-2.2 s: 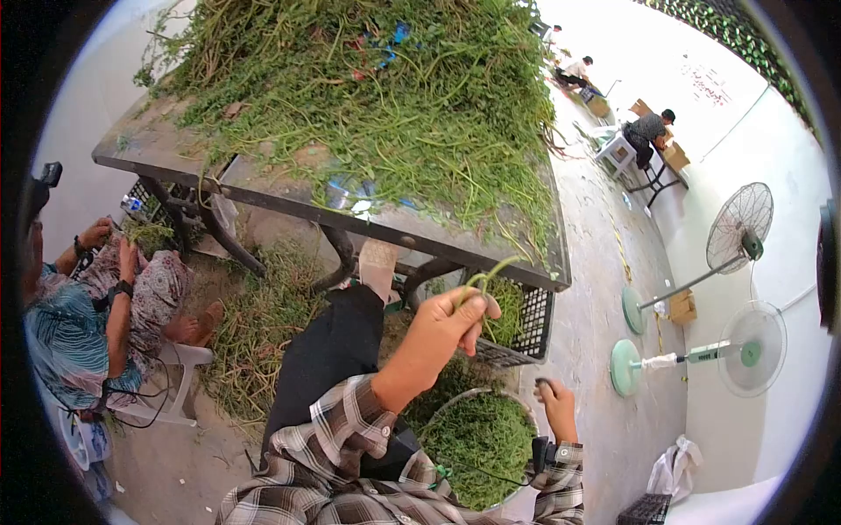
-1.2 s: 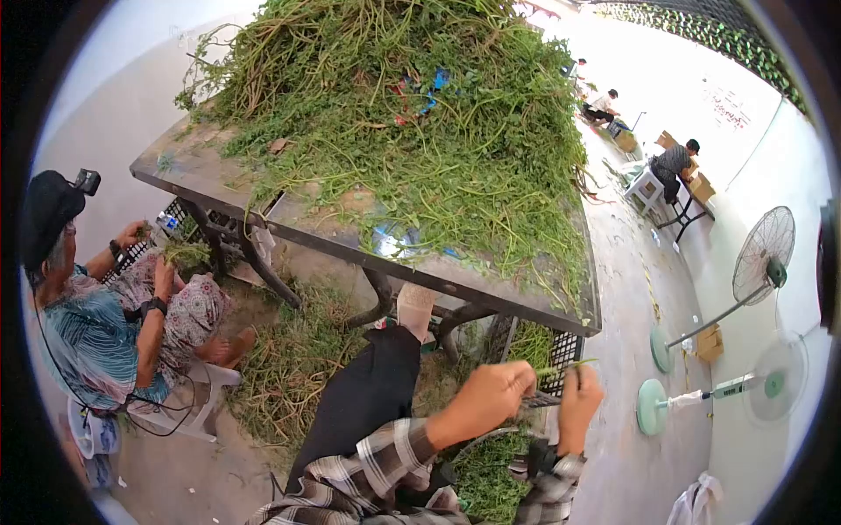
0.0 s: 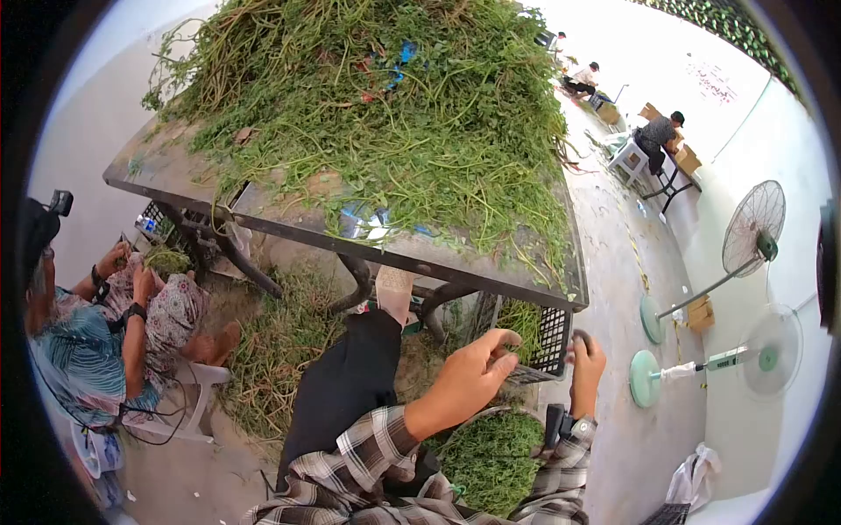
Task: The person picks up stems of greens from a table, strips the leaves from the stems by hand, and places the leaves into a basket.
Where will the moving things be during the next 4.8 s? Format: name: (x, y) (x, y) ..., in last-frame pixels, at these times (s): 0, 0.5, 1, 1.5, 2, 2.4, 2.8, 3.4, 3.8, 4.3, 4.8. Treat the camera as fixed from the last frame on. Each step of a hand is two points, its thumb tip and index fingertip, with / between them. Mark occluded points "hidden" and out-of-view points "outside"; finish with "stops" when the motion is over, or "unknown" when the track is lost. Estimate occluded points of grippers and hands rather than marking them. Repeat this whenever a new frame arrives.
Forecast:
forked green sprig: hidden hidden (540, 191) (519, 271) (498, 311) (480, 317) (506, 334) (487, 332) (481, 330) (448, 334) (425, 307)
left hand: (515, 359)/(515, 340) (498, 342)/(503, 326) (497, 343)/(504, 330) (472, 319)/(482, 306) (476, 320)/(472, 306) (481, 332)/(486, 332) (502, 358)/(508, 360) (489, 336)/(491, 352) (485, 323)/(492, 331) (444, 297)/(455, 319) (409, 284)/(431, 294)
right hand: (577, 338)/(573, 333) (499, 201)/(502, 200) (538, 172)/(537, 174) (531, 257)/(521, 258) (503, 334)/(503, 327) (511, 337)/(513, 312) (511, 345)/(500, 333) (579, 307)/(569, 310) (499, 358)/(484, 350) (474, 386)/(476, 378) (551, 441)/(553, 439)

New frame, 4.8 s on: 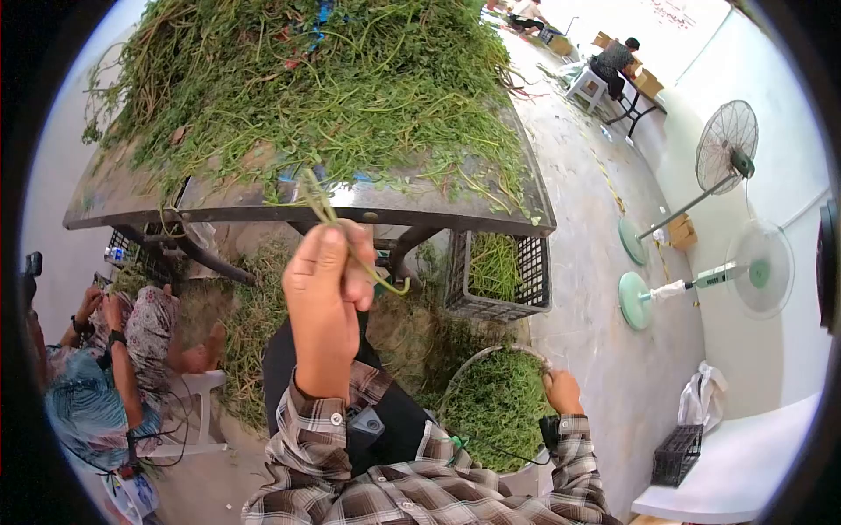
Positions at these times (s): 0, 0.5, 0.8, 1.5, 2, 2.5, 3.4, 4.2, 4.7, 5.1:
forked green sprig: (350, 249) (479, 282) (487, 303) hidden hidden hidden hidden hidden hidden hidden
bunch of long leafy stems: hidden hidden hidden hidden hidden hidden (420, 30) (447, 112) (435, 125) (435, 125)
left hand: (327, 228)/(354, 234) (474, 297)/(481, 297) (478, 301)/(484, 291) (451, 279)/(455, 260) (416, 265)/(425, 248) (390, 258)/(400, 245) (385, 271)/(399, 261) (459, 306)/(470, 294) (522, 238)/(536, 222) (380, 207)/(396, 191)
right hand: (546, 377)/(548, 375) (471, 321)/(464, 301) (484, 313)/(480, 306) (512, 306)/(507, 299) (511, 217)/(498, 214) (475, 23)/(493, 22) (397, 64)/(404, 57) (477, 174)/(478, 171) (512, 199)/(506, 164) (416, 156)/(414, 155)

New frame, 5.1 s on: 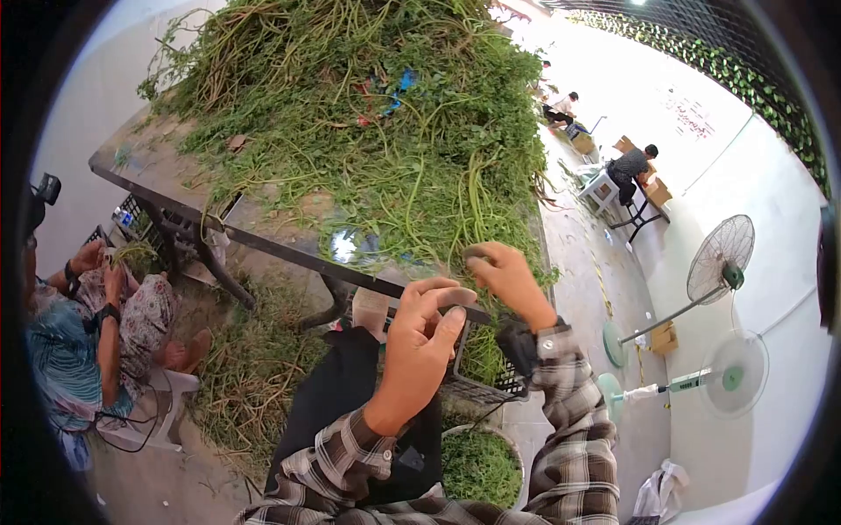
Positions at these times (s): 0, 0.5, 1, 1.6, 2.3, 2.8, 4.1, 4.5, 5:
long green stem with brown root: hidden (474, 208) (459, 288) (468, 313) (464, 319) (475, 326) (409, 293) (416, 299) (429, 313)
left hand: (461, 312)/(472, 300) (424, 296)/(437, 287) (446, 310)/(459, 276) (459, 320)/(468, 306) (459, 329)/(468, 317) (489, 344)/(496, 331) (359, 288)/(380, 294) (373, 288)/(394, 298) (409, 290)/(428, 306)
right hand: (473, 261)/(468, 257) (484, 221)/(479, 229) (508, 314)/(508, 298) (546, 339)/(557, 310) (495, 334)/(495, 332) (547, 323)/(545, 326) (552, 442)/(549, 448) (549, 416)/(547, 414) (455, 346)/(454, 333)

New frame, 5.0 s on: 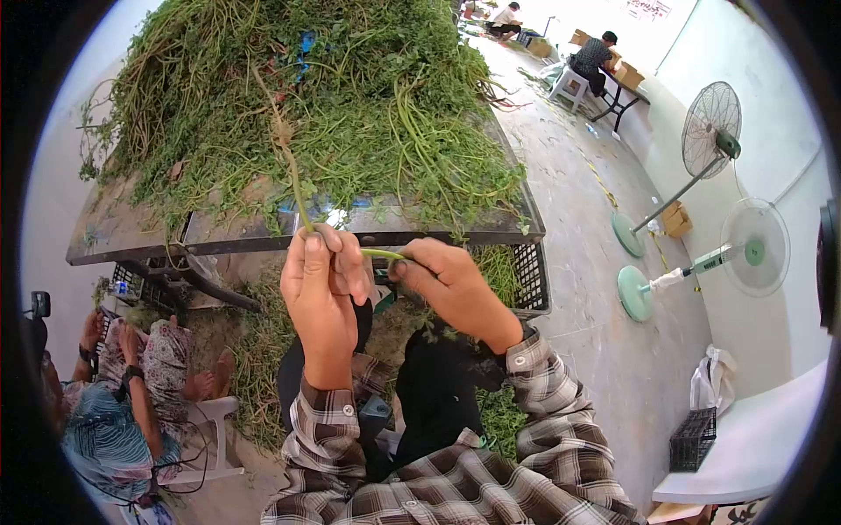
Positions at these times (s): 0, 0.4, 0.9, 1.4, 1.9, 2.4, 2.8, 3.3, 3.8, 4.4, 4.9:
long green stem with brown root: (352, 251) (353, 268) (391, 278) (343, 278) (385, 280) (415, 283) (435, 283) (391, 285) (460, 295) (585, 250) hidden
left hand: (307, 234)/(336, 243) (328, 233)/(350, 252) (370, 241)/(390, 262) (303, 244)/(326, 267) (367, 250)/(389, 279) (421, 281)/(419, 301) (439, 285)/(429, 304) (394, 261)/(401, 287) (454, 308)/(448, 320) (445, 288)/(442, 259) (432, 283)/(433, 262)
right hand: (402, 278)/(401, 264) (393, 302)/(399, 303) (475, 337)/(485, 338) (546, 374)/(550, 376) (530, 298)/(519, 296) (475, 238)/(460, 210) (469, 254)/(483, 254) (497, 236)/(496, 239) (463, 290)/(446, 272) (609, 245)/(611, 245) (494, 151)/(483, 147)

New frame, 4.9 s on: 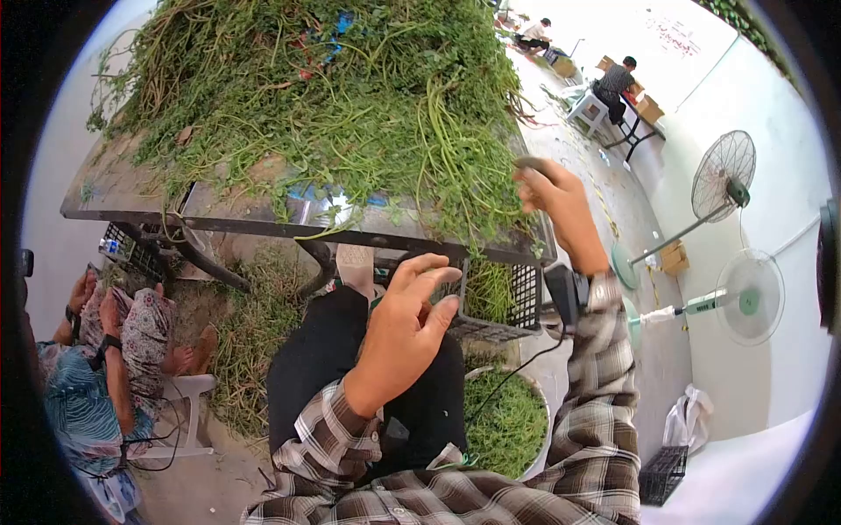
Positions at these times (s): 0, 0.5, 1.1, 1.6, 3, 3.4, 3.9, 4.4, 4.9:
thick curved branching stem: hidden hidden (438, 138) (477, 95) (665, 75) (696, 85) (666, 106) (717, 84) (580, 176)
left hand: (453, 302)/(455, 280) (441, 301)/(446, 276) (446, 302)/(450, 279) (445, 303)/(447, 280) (435, 296)/(440, 275) (425, 289)/(433, 272) (426, 289)/(434, 273) (424, 288)/(432, 271) (408, 283)/(417, 270)
right hand: (529, 172)/(517, 165) (428, 130)/(437, 124) (429, 156)/(435, 143) (468, 104)/(470, 98) (707, 73)/(683, 65) (748, 125)/(727, 100) (673, 100)/(656, 100) (751, 111)/(719, 83) (612, 144)/(573, 166)

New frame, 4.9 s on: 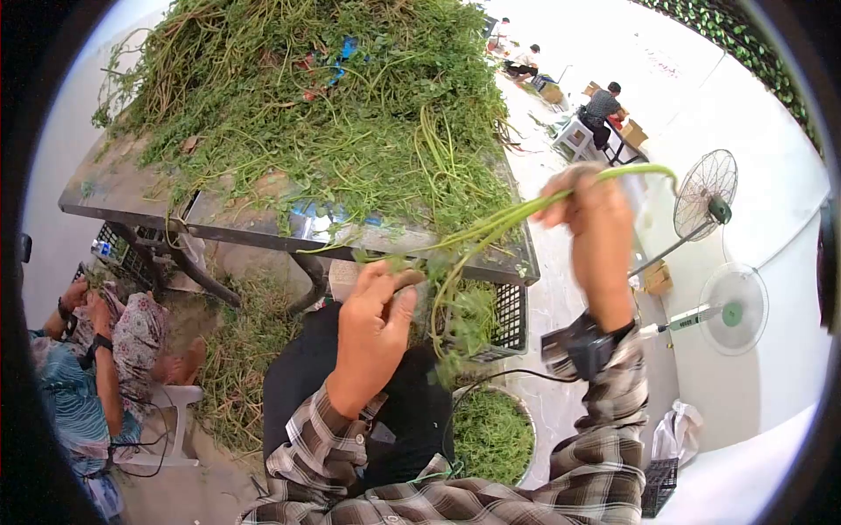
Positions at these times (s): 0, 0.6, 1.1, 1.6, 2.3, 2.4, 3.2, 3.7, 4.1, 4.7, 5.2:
thick curved branching stem: (559, 198) (430, 300) (417, 298) (404, 300) (348, 305) (353, 309) (389, 293) (386, 289) (398, 295) (356, 285) (403, 302)
thin leafy side shoot: hidden hidden hidden hidden hidden hidden hidden (444, 341) (455, 339) (491, 299) (412, 295)
left hand: (407, 292)/(414, 281) (417, 292)/(408, 264) (425, 299)/(420, 292) (419, 298)/(410, 295) (360, 262)/(363, 269) (364, 267)/(367, 273) (405, 287)/(407, 306) (400, 285)/(405, 307) (414, 295)/(418, 313) (362, 271)/(375, 290) (426, 305)/(432, 309)
right hand: (586, 170)/(553, 189) (393, 349)/(390, 329) (436, 318)/(437, 302) (433, 321)/(427, 336) (444, 366)/(439, 352) (409, 361)/(412, 333) (407, 336)/(410, 328) (452, 352)/(458, 352) (462, 349)/(467, 349) (504, 326)/(490, 334) (431, 318)/(416, 328)

